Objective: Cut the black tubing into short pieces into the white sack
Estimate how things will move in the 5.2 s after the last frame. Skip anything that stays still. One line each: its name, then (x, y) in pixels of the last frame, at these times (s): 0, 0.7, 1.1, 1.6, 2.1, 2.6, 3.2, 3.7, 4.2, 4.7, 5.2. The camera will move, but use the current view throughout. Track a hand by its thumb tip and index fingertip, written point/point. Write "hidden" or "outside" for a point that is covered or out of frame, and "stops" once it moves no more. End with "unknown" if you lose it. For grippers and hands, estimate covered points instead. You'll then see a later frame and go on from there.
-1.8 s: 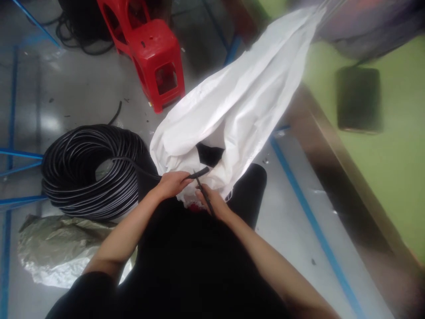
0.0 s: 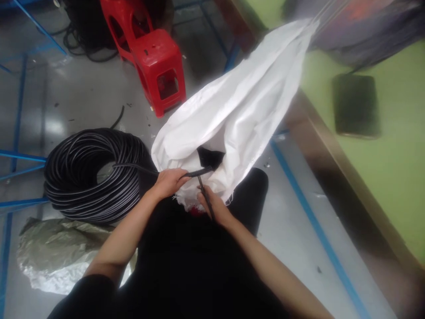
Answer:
black tubing: (190, 175) (189, 179) (190, 185) (179, 188) (191, 173) (192, 178) (187, 179) (185, 180) (184, 177) (193, 178) (187, 177)
left hand: (190, 177)/(187, 179) (189, 181)/(189, 180) (192, 187)/(191, 186) (174, 190)/(175, 184) (187, 178)/(189, 170) (189, 182)/(192, 176) (186, 182)/(188, 176) (188, 184)/(188, 180) (181, 180)/(182, 178) (192, 182)/(191, 182) (187, 180)/(187, 179)
right hand: (197, 193)/(197, 188) (199, 194)/(201, 201) (199, 187)/(199, 191) (194, 182)/(195, 185) (201, 199)/(198, 191) (199, 193)/(198, 195) (197, 196)/(201, 204) (193, 196)/(192, 196) (191, 196)/(190, 195) (198, 194)/(197, 201) (197, 196)/(199, 204)

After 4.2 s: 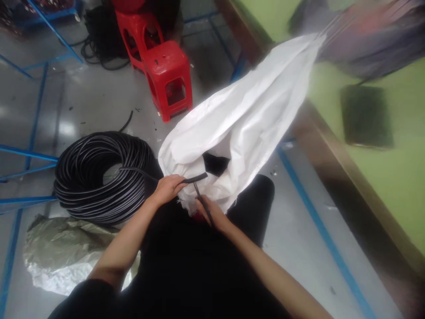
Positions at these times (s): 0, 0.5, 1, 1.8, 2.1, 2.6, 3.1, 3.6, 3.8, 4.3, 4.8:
black-handled scissors: (201, 198) (208, 199) (208, 201) (210, 192) (212, 198) (211, 199) (211, 200) (212, 192) (213, 190) (210, 198) (209, 201)
black tubing: (189, 181) (198, 183) (191, 182) (186, 183) (201, 176) (200, 184) (193, 183) (192, 194) (189, 188) (198, 183) (197, 184)
left hand: (186, 184)/(187, 182) (197, 187)/(195, 186) (192, 184)/(191, 183) (183, 187)/(184, 184) (197, 181)/(195, 178) (197, 187)/(197, 183) (192, 186)/(193, 184) (192, 198)/(194, 189) (184, 191)/(185, 187) (196, 185)/(194, 184) (194, 187)/(194, 185)
right hand: (196, 200)/(194, 199) (202, 198)/(201, 205) (202, 200)/(203, 208) (205, 189)/(201, 192) (206, 202)/(204, 195) (204, 199)/(203, 199) (204, 198)/(208, 209) (202, 189)/(206, 198) (206, 187)/(206, 195) (203, 199)/(202, 194) (202, 199)/(204, 207)

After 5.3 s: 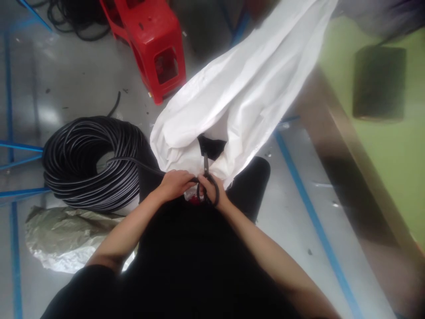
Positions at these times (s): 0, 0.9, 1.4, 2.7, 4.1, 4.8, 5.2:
black-handled scissors: (207, 177) (206, 183) (204, 184) (203, 184) (217, 170) (202, 174) (206, 172)
black tubing: (193, 180) (193, 166) (193, 168) (187, 164) (195, 173) (194, 154) (194, 156)
left hand: (193, 182)/(192, 178) (192, 169)/(190, 167) (191, 171)/(189, 170) (186, 168)/(185, 165) (196, 177)/(198, 169) (193, 158)/(191, 155) (196, 158)/(195, 156)
right hand: (199, 174)/(201, 181) (199, 183)/(197, 178) (197, 185)/(200, 191) (198, 186)/(196, 181) (208, 167)/(207, 170) (195, 174)/(193, 172) (200, 171)/(199, 178)

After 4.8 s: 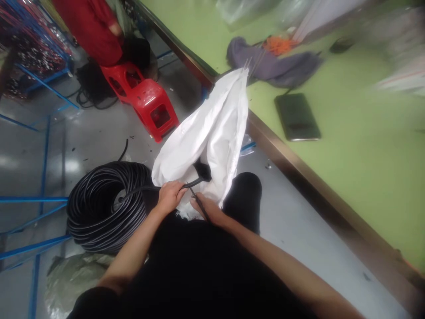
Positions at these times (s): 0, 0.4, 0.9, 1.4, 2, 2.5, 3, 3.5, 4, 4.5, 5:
black-handled scissors: (198, 200) (199, 199) (200, 198) (206, 195) (196, 198) (200, 197) (200, 202) (203, 195) (203, 194) (199, 199) (204, 192)
black tubing: (187, 185) (188, 186) (184, 185) (190, 198) (185, 183) (189, 185) (189, 189) (191, 198) (183, 185) (184, 188) (184, 202)
left hand: (186, 188)/(186, 186) (189, 188)/(190, 186) (187, 187)/(188, 185) (190, 203)/(193, 191) (184, 186)/(185, 182) (191, 188)/(192, 187) (187, 191)/(188, 189) (196, 201)/(197, 189) (184, 189)/(187, 186) (187, 190)/(187, 196) (189, 203)/(193, 204)
right hand: (191, 202)/(191, 200) (194, 199)/(195, 205) (195, 199)/(201, 209) (199, 192)/(200, 197) (191, 199)/(190, 198) (194, 198)/(197, 206) (194, 202)/(199, 210) (196, 193)/(199, 199) (198, 195)/(197, 198) (192, 202)/(192, 198) (192, 200)/(196, 189)

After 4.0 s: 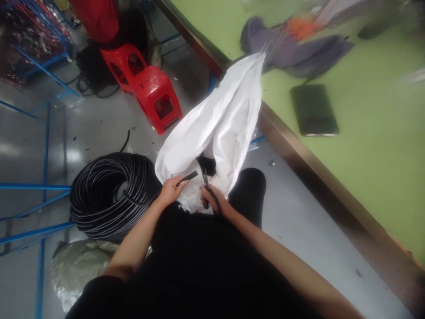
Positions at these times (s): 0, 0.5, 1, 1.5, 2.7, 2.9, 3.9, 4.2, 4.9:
black-handled scissors: (207, 188) (203, 193) (208, 186) (212, 190) (203, 201) (205, 201) (207, 202) (207, 199) (205, 197)
black tubing: (187, 178) (188, 181) (188, 195) (184, 202) (191, 187) (193, 190) (191, 192) (190, 190) (187, 183)
left hand: (188, 182)/(190, 179) (191, 183)/(191, 189) (193, 196)/(196, 197) (183, 205)/(187, 203) (192, 189)/(193, 194) (196, 192)/(197, 196) (193, 193)/(190, 199) (193, 192)/(190, 199) (187, 186)/(188, 190)
right hand: (202, 188)/(200, 191) (196, 195)/(196, 191) (196, 193)/(201, 182) (201, 194)/(206, 187) (198, 205)/(198, 200) (199, 203)/(200, 200) (200, 203)/(206, 212) (201, 200)/(204, 207) (201, 195)/(198, 198)

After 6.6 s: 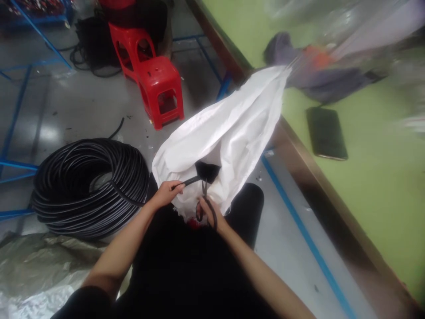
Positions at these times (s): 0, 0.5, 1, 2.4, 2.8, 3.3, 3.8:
black-handled scissors: (205, 199) (199, 205) (200, 209) (197, 206) (198, 206) (203, 202) (207, 199)
black tubing: (187, 183) (188, 192) (189, 193) (186, 190) (186, 193) (186, 196) (188, 197)
left hand: (185, 186)/(181, 194) (190, 194)/(186, 201) (191, 194)/(186, 203) (188, 192)/(185, 200) (191, 195)/(186, 203) (193, 198)/(193, 205) (187, 200)/(187, 205)
right hand: (200, 197)/(197, 202) (192, 206)/(191, 203) (194, 208)/(194, 215) (192, 209)/(191, 206) (192, 208)/(192, 212) (197, 201)/(197, 210) (201, 195)/(200, 203)

